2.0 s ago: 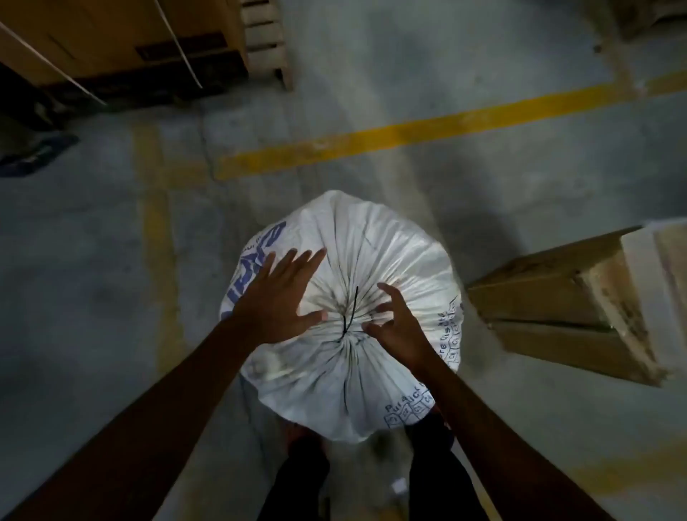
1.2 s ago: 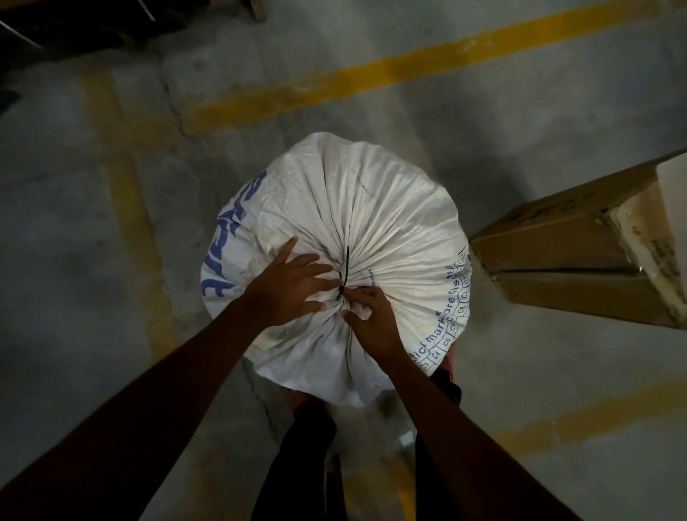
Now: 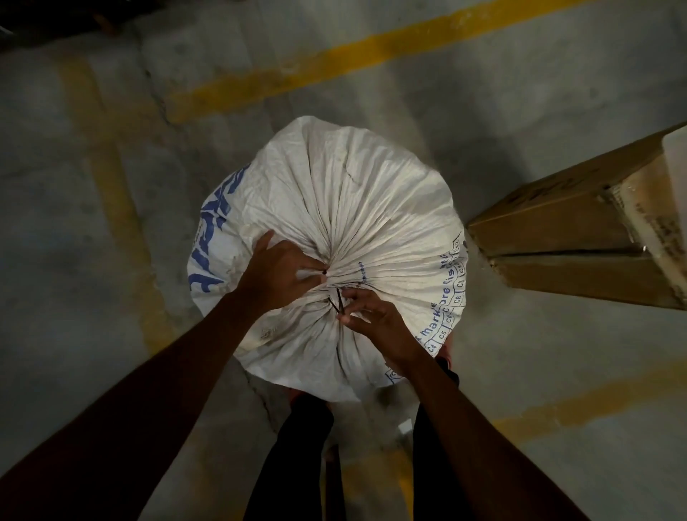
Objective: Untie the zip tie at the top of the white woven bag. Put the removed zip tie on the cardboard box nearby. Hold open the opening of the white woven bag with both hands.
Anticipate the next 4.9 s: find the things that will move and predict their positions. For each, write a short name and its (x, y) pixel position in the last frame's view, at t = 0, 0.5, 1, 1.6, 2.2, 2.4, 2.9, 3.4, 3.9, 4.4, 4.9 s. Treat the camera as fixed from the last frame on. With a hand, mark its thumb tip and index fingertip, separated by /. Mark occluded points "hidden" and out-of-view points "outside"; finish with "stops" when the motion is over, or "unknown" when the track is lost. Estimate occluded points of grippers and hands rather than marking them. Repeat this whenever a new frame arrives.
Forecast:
black zip tie: (339, 301) (328, 277) (329, 221) (449, 242) outside outside outside outside outside outside outside
left hand: (322, 277)/(319, 268) (318, 227)/(314, 227) (309, 170)/(308, 176) (417, 193)/(414, 196) (672, 186)/(663, 188) outside outside outside (660, 202)/(671, 143) (408, 251)/(390, 193) (265, 316)/(211, 274)
right hand: (336, 322)/(339, 315) (370, 268)/(358, 264) (343, 257)/(340, 254) (466, 232)/(454, 225) outside outside outside outside outside (494, 242)/(489, 166) (317, 289)/(267, 233)

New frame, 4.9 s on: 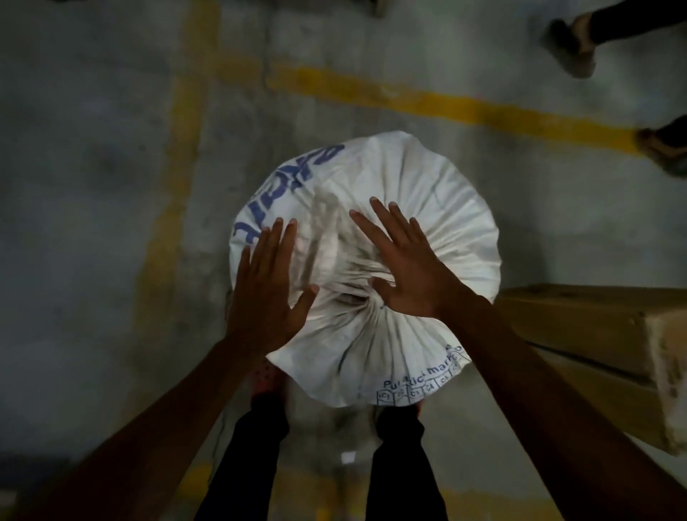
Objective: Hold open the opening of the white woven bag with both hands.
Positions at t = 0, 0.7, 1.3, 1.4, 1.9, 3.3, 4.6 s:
left hand: (317, 284)/(290, 225) (276, 293)/(241, 242) (278, 282)/(248, 232) (278, 280)/(248, 228) (307, 284)/(286, 236) (403, 340)/(380, 312) (388, 352)/(376, 286)
right hand: (372, 282)/(359, 212) (303, 293)/(322, 267) (351, 306)/(349, 235) (359, 320)/(344, 246) (384, 323)/(363, 277) (432, 317)/(427, 299) (438, 334)/(426, 295)

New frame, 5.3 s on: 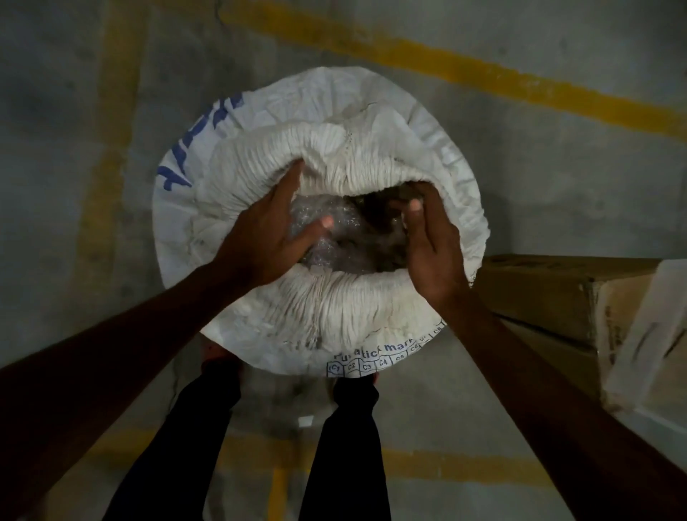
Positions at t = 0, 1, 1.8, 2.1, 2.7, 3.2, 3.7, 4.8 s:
white woven bag: (321, 222) (313, 234) (321, 244) (319, 244) (318, 242) (320, 245) (321, 239) (315, 239)
left hand: (327, 219)/(300, 157) (293, 344)/(286, 318) (310, 307)/(293, 297) (308, 249)/(270, 201) (338, 186)/(294, 160) (318, 116)/(296, 160) (311, 101)/(280, 147) (285, 232)/(216, 221)
right hand: (417, 200)/(406, 186) (361, 333)/(374, 336) (387, 307)/(377, 281) (379, 249)/(395, 209) (426, 122)/(410, 145) (406, 104)/(374, 157) (417, 102)/(391, 131) (438, 240)/(422, 237)

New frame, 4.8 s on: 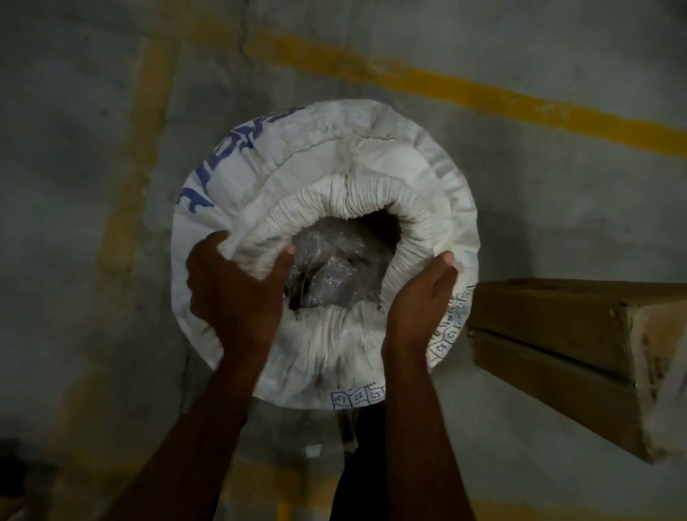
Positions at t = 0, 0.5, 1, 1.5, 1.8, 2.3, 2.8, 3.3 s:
white woven bag: (325, 255) (327, 249) (324, 253) (320, 257) (318, 256) (321, 253) (346, 216) (335, 214)
left hand: (294, 246)/(226, 235) (282, 275)/(246, 284) unknown
right hand: (453, 257)/(435, 254) (399, 285)/(402, 291) unknown

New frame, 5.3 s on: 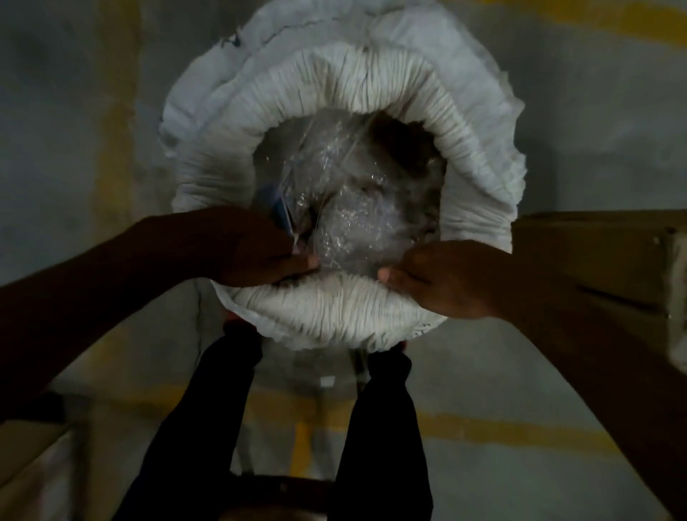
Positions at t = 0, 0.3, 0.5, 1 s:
white woven bag: (343, 177) (341, 205) (342, 212) (347, 202)
right hand: (381, 271)/(404, 292) (385, 320)/(382, 314) (384, 333)/(387, 339) (381, 321)/(394, 314)

